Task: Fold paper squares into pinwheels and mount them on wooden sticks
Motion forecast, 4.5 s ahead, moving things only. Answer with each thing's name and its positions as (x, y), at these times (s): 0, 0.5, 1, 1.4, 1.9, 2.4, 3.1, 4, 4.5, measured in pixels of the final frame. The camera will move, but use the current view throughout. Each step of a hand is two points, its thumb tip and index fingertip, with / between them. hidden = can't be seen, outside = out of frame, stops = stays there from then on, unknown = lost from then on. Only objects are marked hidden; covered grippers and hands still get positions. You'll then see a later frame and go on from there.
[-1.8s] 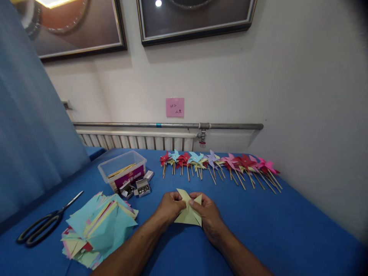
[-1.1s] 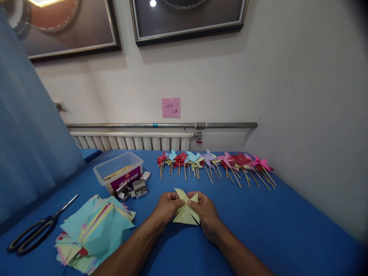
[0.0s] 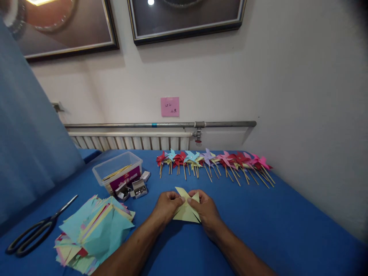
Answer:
pale yellow paper pinwheel: (187, 206) (187, 205) (187, 207) (186, 207) (186, 207) (187, 208) (182, 199) (185, 203) (186, 205)
left hand: (188, 197)/(181, 203) (185, 196)/(179, 203) (190, 200)/(178, 203) (191, 200)/(178, 202) (186, 198)/(180, 202) (188, 201)/(180, 203) (182, 194)/(175, 197) (186, 199)/(179, 200) (186, 199)/(180, 202)
right hand: (186, 197)/(189, 196) (186, 198)/(189, 196) (185, 199)/(188, 197) (185, 200)/(188, 194) (187, 200)/(188, 195) (187, 201)/(188, 196) (184, 197)/(183, 195) stops

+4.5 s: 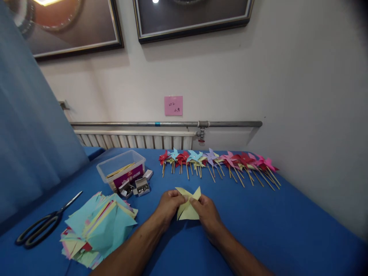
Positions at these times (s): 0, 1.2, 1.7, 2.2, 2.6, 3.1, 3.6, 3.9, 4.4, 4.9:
pale yellow paper pinwheel: (189, 204) (184, 196) (187, 197) (188, 200) stops
left hand: (189, 198)/(183, 201) (187, 194)/(187, 194) (189, 197)/(186, 198) (189, 197)/(189, 199) (191, 201)/(191, 204) (191, 200)/(190, 202) (189, 199)/(185, 202) (190, 199)/(185, 202) (140, 187)/(140, 189) (143, 186)/(143, 189)
right hand: (188, 196)/(185, 197) (187, 198)/(190, 204) (189, 200)/(192, 205) (191, 192)/(189, 197) (187, 198)/(185, 196) stops

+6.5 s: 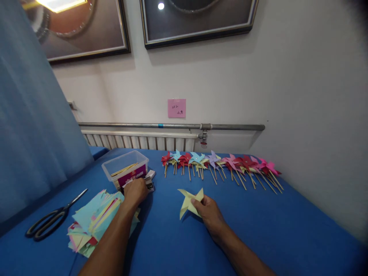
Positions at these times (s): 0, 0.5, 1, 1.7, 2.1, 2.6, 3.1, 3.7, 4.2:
left hand: (144, 186)/(143, 188) (144, 187)/(143, 188) (145, 188)/(144, 189) (161, 189)/(163, 191) (166, 194)/(169, 196) (167, 198)/(171, 200) (167, 197)/(169, 198) (166, 197)/(170, 197) (166, 195)/(166, 197)

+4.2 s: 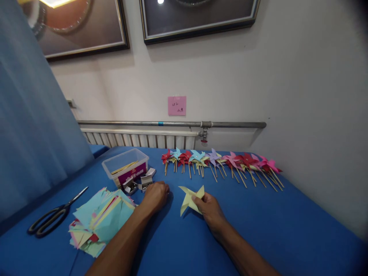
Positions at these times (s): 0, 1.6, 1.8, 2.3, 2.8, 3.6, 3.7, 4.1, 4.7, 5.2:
left hand: (166, 192)/(167, 194) (188, 198)/(191, 202) (188, 198)/(191, 203) (186, 198)/(187, 203) (185, 197)/(186, 201) (194, 197)/(184, 196) (194, 197)/(185, 196) (193, 197)/(186, 197) stops
right hand: (190, 194)/(187, 193) (190, 193)/(188, 194) (190, 194)/(188, 194) (189, 193)/(188, 193) (190, 193)/(188, 193) (192, 193)/(188, 194) (191, 193)/(188, 194) (191, 193)/(187, 194) (190, 193)/(189, 196) (189, 194)/(192, 199)

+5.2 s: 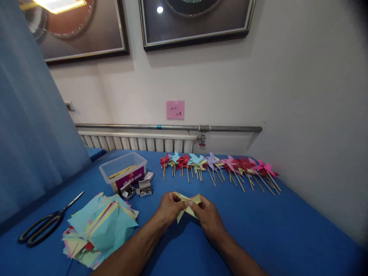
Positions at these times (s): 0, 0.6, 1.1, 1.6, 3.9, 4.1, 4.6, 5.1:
pale yellow paper pinwheel: (189, 205) (188, 205) (189, 205) (193, 200) (192, 200) (193, 200) stops
thin wooden stick: hidden hidden hidden hidden hidden (138, 149) (180, 190) (183, 201)
left hand: (192, 203)/(186, 203) (191, 202)/(185, 203) (189, 202)/(186, 203) (175, 201)/(178, 204) (130, 157)/(130, 159) (138, 150)/(139, 150) (175, 193)/(177, 198) (181, 201)/(184, 206)
right hand: (187, 199)/(190, 205) (188, 198)/(187, 201) (187, 200)/(190, 201) (193, 196)/(192, 193) (193, 198)/(192, 196) (194, 198)/(192, 194) (196, 195)/(196, 192) (194, 195)/(196, 194)

